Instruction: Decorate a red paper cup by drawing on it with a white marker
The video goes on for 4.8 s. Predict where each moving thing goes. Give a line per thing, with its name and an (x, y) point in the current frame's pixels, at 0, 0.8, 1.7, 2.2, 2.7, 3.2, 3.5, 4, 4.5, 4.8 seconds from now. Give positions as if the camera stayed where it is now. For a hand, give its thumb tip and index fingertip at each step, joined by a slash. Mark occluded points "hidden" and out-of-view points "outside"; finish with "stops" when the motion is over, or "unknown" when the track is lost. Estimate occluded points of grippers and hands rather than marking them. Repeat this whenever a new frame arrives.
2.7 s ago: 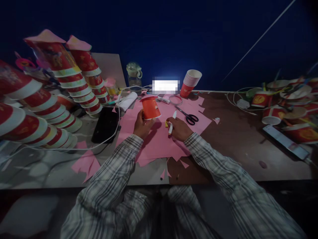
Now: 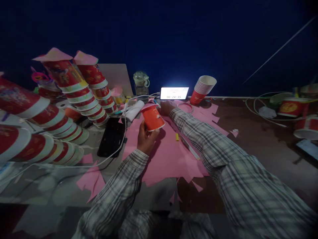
red paper cup with pink cone top: (153, 118) (161, 121) (168, 126) (171, 127) stops
white marker with yellow end: (190, 147) (191, 141) (200, 154) (194, 154) (193, 153) (190, 153) (188, 154) (191, 155) (195, 152) (194, 152)
left hand: (160, 128)/(151, 119) (169, 135)/(158, 121) (173, 139)/(163, 123) (176, 143)/(165, 124) stops
right hand: (155, 110)/(160, 107) (192, 146)/(188, 133) (195, 158)/(189, 144) (187, 153)/(183, 141) (185, 150)/(181, 140) (183, 150)/(179, 140) (181, 151)/(177, 142) (184, 152)/(177, 144) (186, 149)/(182, 141) (186, 149)/(181, 140)

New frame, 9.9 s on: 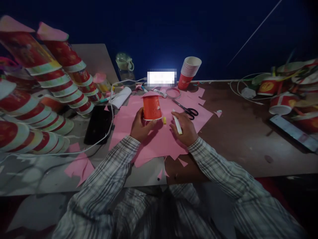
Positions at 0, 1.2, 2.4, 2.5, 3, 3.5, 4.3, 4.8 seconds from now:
red paper cup with pink cone top: (152, 107) (151, 112) stops
white marker with yellow end: (177, 123) (178, 119) (178, 117) (179, 116) (187, 114) (205, 117) (199, 135) (192, 134)
small yellow marker cap: (164, 120) (164, 120) (164, 120) (164, 120) (167, 120) (172, 128) (168, 127) (170, 127)
left hand: (157, 120)/(148, 107) (155, 124)/(144, 110) (160, 131)/(156, 136) (168, 135)/(170, 135) (167, 126)/(167, 123) (175, 125)/(173, 124) (167, 121)/(168, 124) (170, 121)/(170, 125)
right hand: (171, 123)/(170, 113) (169, 126)/(170, 110) (168, 125)/(171, 111) (170, 124)/(172, 110) (173, 120)/(176, 107) (189, 117)/(184, 105) (187, 131)/(177, 134) (181, 130)/(175, 131)

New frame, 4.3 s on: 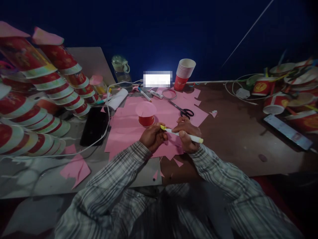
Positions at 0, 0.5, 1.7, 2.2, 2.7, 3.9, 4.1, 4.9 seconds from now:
white marker with yellow end: (185, 135) (180, 135) (162, 121) (159, 117) stops
white marker with orange end: (145, 95) (145, 95) (145, 95) (145, 95) (150, 94) (171, 130) stops
small yellow marker cap: (163, 127) (165, 127) (162, 111) stops
left hand: (163, 122)/(164, 125) (164, 122)/(165, 125) (150, 125)/(141, 112) (149, 125)/(142, 116) unknown
right hand: (180, 132)/(171, 134) (175, 131)/(169, 132) (167, 121)/(168, 113) (147, 97)/(147, 92) (150, 97)/(148, 99) (169, 132)/(162, 126) (168, 133)/(161, 127) (168, 133)/(161, 129)

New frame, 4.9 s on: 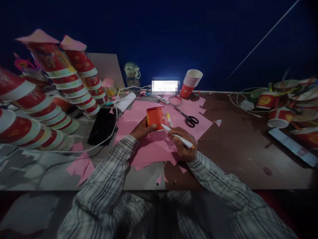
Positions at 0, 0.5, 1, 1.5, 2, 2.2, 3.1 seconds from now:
white marker with orange end: (178, 137) (181, 139) (181, 137) (179, 137) (186, 135) (187, 130) (178, 136)
right hand: (176, 138)/(169, 134) (176, 139)/(170, 135) (178, 137)/(171, 133) (176, 137)/(170, 134) (183, 136)/(177, 129) (183, 135)/(183, 121) (172, 138)/(169, 127)

